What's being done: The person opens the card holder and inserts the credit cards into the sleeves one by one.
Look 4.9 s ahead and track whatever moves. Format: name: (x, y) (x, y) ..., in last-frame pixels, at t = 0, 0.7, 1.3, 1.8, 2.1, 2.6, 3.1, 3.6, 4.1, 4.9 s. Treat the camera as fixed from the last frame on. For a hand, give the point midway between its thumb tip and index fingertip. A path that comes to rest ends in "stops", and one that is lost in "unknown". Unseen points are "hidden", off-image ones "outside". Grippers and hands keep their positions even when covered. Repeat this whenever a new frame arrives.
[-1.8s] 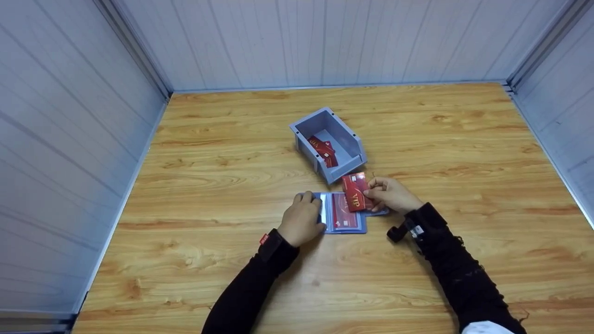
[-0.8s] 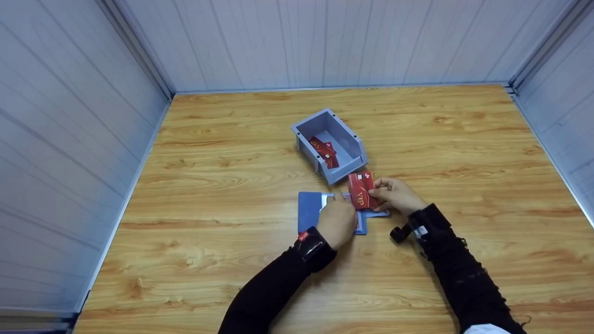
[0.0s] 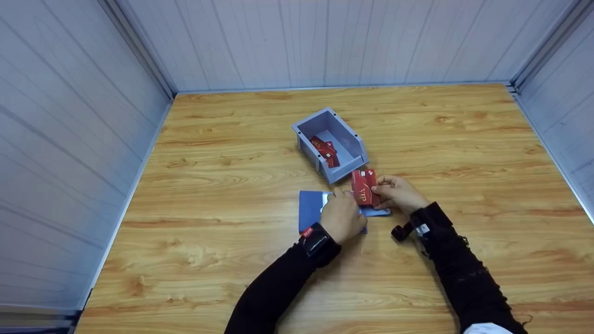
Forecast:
red VIP card: (365, 187) (365, 187) (364, 188) (363, 188) (361, 183) (344, 200) (343, 209) (343, 212) (337, 211) (326, 211)
left hand: (351, 206) (335, 197) (312, 196) (305, 204) stops
right hand: (370, 188) (370, 188) (368, 189) (369, 188) (366, 184) (349, 197) (345, 200) (344, 203) (340, 199) (330, 200)

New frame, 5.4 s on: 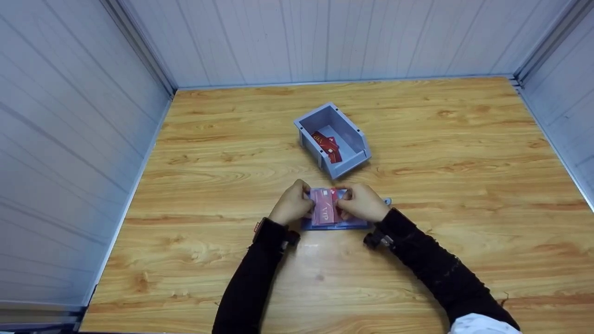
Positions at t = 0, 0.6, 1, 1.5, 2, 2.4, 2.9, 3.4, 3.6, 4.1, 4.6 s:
left hand: (309, 197) (310, 197) (309, 197) (308, 195) (319, 203) (325, 210) stops
right hand: (333, 193) (333, 194) (338, 195) (347, 200) (347, 200) (347, 184) (339, 143) (327, 141) stops

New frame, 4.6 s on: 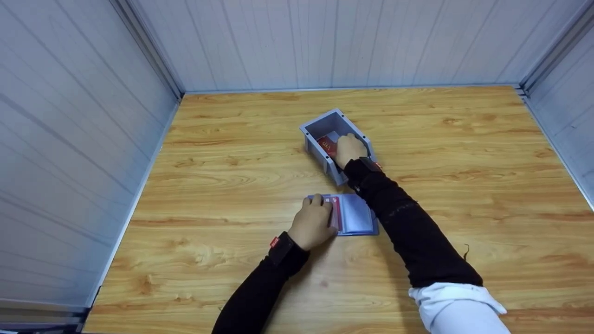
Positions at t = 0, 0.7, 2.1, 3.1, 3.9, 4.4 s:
red VIP card: (330, 148) (341, 143) (348, 196) (346, 199) (339, 195) (329, 202)
left hand: (328, 218) (328, 218) (328, 218) (333, 191) (325, 185) (319, 191)
right hand: (335, 149) (346, 142) (354, 197) (352, 200) (352, 196) (357, 204)

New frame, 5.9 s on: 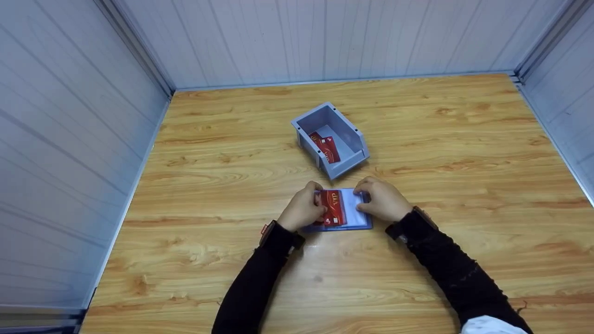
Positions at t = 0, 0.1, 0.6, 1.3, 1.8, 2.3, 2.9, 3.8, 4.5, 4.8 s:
red VIP card: (329, 208) (330, 208) (339, 208) (347, 208) stops
left hand: (321, 198) (322, 198) (328, 196) (335, 197) (335, 198) (332, 197) (325, 208) stops
right hand: (352, 200) (352, 200) (353, 199) (352, 198) (351, 198) (351, 198) (350, 198) (343, 153) (326, 147) (328, 150)

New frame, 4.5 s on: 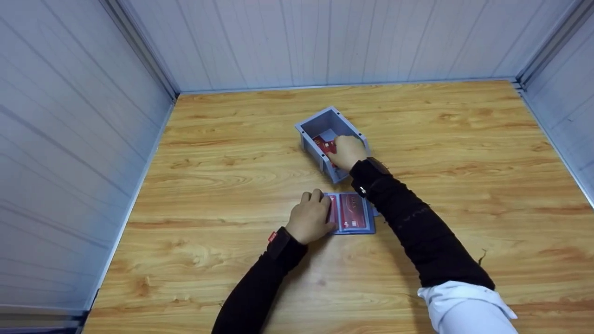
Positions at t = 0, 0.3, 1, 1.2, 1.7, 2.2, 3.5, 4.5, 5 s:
red VIP card: (332, 154) (332, 154) (332, 153) (332, 152) (326, 148) (328, 146) (360, 186) (364, 187) (366, 186)
left hand: (329, 215) (329, 215) (328, 215) (328, 215) (329, 215) (329, 215) (328, 215) (349, 211) (358, 205)
right hand: (330, 151) (332, 154) (331, 152) (333, 152) (330, 152) (335, 146) (364, 187) (370, 189) (372, 188)

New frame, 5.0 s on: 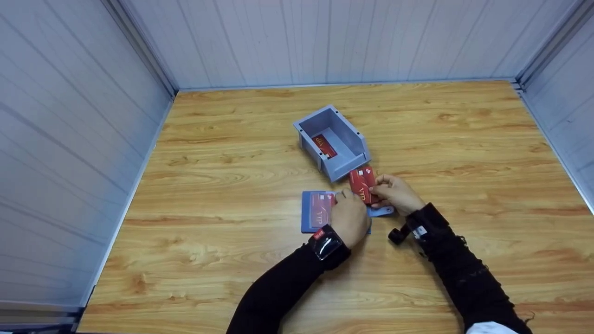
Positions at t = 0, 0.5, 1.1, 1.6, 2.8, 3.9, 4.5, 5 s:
red VIP card: (364, 185) (366, 185) (365, 182) (363, 184) (347, 206) (339, 209) (330, 209) (325, 210)
left hand: (355, 204) (355, 205) (344, 204) (313, 196) stops
right hand: (369, 187) (369, 185) (369, 185) (367, 187) (349, 198) (344, 198) (340, 199) (337, 199)

